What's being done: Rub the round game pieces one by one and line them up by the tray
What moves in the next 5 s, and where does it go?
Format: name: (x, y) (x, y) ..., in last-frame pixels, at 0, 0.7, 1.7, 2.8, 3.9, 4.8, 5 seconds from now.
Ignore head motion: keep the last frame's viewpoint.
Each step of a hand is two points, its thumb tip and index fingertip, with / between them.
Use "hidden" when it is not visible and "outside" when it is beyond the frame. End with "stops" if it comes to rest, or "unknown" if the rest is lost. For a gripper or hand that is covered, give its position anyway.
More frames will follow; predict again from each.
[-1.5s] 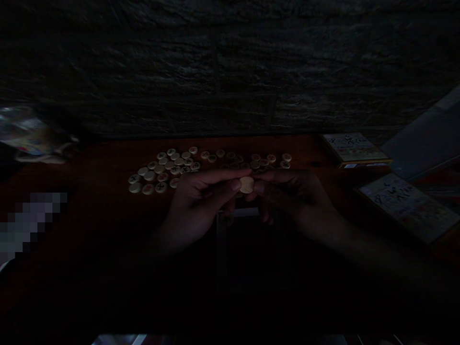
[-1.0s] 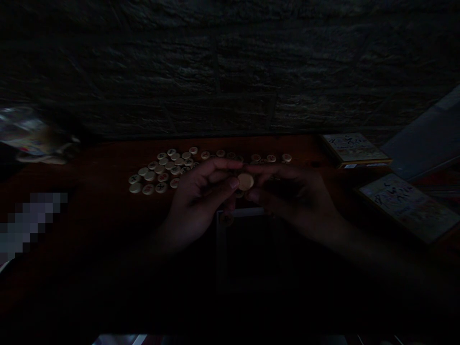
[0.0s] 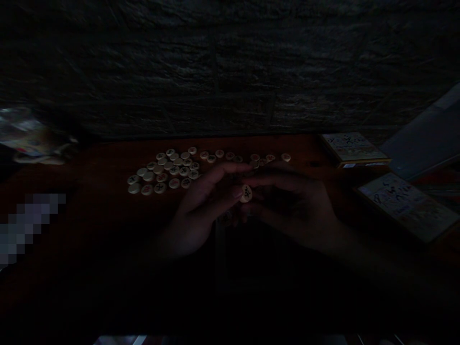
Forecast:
round wooden game piece with black character: (246, 193) (243, 201) (224, 216) (226, 220) stops
left hand: (248, 187)/(253, 170) (218, 162)/(229, 162) (202, 189)/(211, 183) (182, 166)/(188, 171) (193, 172)/(197, 177) (197, 172)/(202, 173) (203, 159)/(208, 165)
right hand: (246, 208)/(240, 186) (245, 214)/(241, 199) (233, 222)/(223, 216) (281, 154)/(275, 157) (264, 177)/(260, 174) (258, 176)/(260, 174) (264, 163)/(269, 162)

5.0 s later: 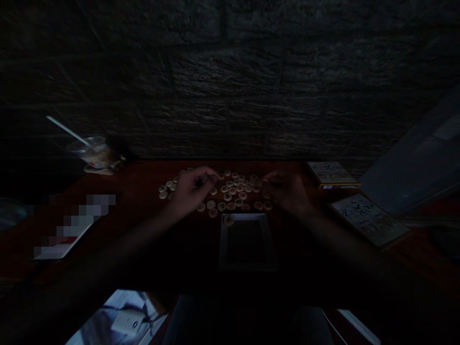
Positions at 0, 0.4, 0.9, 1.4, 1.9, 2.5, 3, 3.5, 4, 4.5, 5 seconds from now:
round wooden game piece with red character: (264, 184) (256, 185) (245, 194) (244, 195) (247, 199) stops
left hand: (216, 176)/(219, 180) (234, 180)/(237, 183) (243, 199)/(244, 191) (245, 198)/(248, 191) (249, 208)/(254, 199) (246, 196)/(250, 191) (246, 204)/(253, 191) (251, 207)/(260, 200) (246, 197)/(249, 194) (250, 206)/(251, 199) (249, 204)/(253, 195)
right hand: (258, 180)/(263, 180) (253, 185)/(252, 181) (244, 198)/(244, 190) (244, 202)/(246, 195) (242, 202)/(247, 205) (242, 197)/(242, 200) (241, 207)/(246, 199) (243, 200)/(248, 205) (245, 195)/(247, 201) (242, 201)/(247, 201) (242, 200)/(247, 199)

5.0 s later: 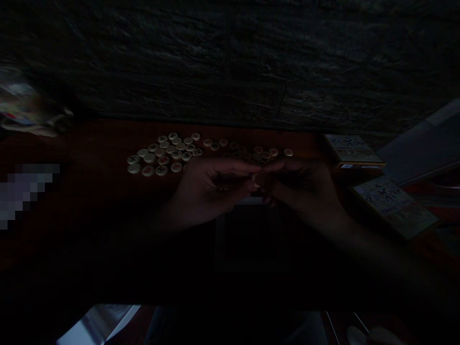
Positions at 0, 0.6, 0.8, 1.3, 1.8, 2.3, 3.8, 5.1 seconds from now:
left hand: (260, 187)/(266, 174) (258, 187)/(264, 173) (258, 187)/(266, 175) (259, 187)/(265, 177) (258, 177)/(260, 173) (260, 194)/(268, 179) (259, 184)/(261, 167) (258, 180)/(268, 162)

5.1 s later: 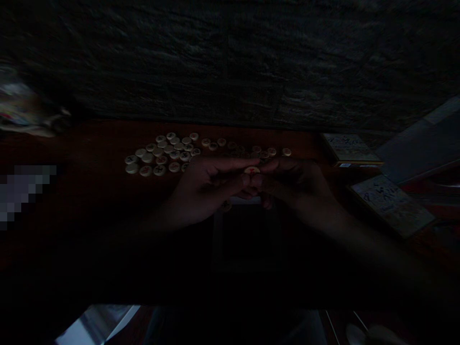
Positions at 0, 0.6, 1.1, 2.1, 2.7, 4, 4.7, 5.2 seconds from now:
round wooden game piece with red character: (252, 172) (256, 183) (257, 181) (252, 177) (258, 172) (254, 177) stops
left hand: (255, 179)/(265, 162) (259, 183)/(271, 174) (261, 196)/(270, 179) (253, 192)/(259, 174) (255, 173)/(248, 179) (259, 187)/(252, 190) (264, 192)/(253, 192) (261, 194)/(253, 191)
right hand: (248, 182)/(251, 181) (250, 176)/(258, 189) (248, 184)/(257, 190) (245, 196)/(251, 182) (251, 188)/(254, 163) (251, 195)/(253, 169) (252, 195)/(252, 172) (252, 195)/(253, 173)

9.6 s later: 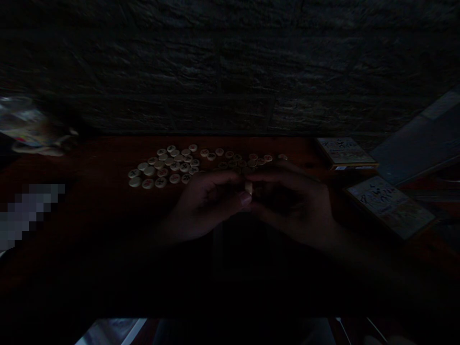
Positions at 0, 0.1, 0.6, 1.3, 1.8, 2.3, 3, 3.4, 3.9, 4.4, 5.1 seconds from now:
left hand: (257, 199)/(248, 201) (258, 202)/(247, 201) (255, 197)/(249, 201) (254, 193)/(250, 200) (254, 200)/(250, 196) (253, 188)/(250, 189) (251, 195)/(247, 182) (254, 192)/(253, 180) (248, 190)/(254, 176) (255, 196)/(262, 181) (247, 189)/(257, 178)
right hand: (247, 205)/(246, 182) (247, 205)/(246, 185) (248, 204)/(247, 183) (248, 205)/(246, 184) (249, 206)/(246, 184) (249, 204)/(248, 179) (247, 200)/(249, 186) (247, 192)/(249, 189) (244, 198)/(249, 191) (249, 186)/(251, 195) (246, 200)/(246, 192)

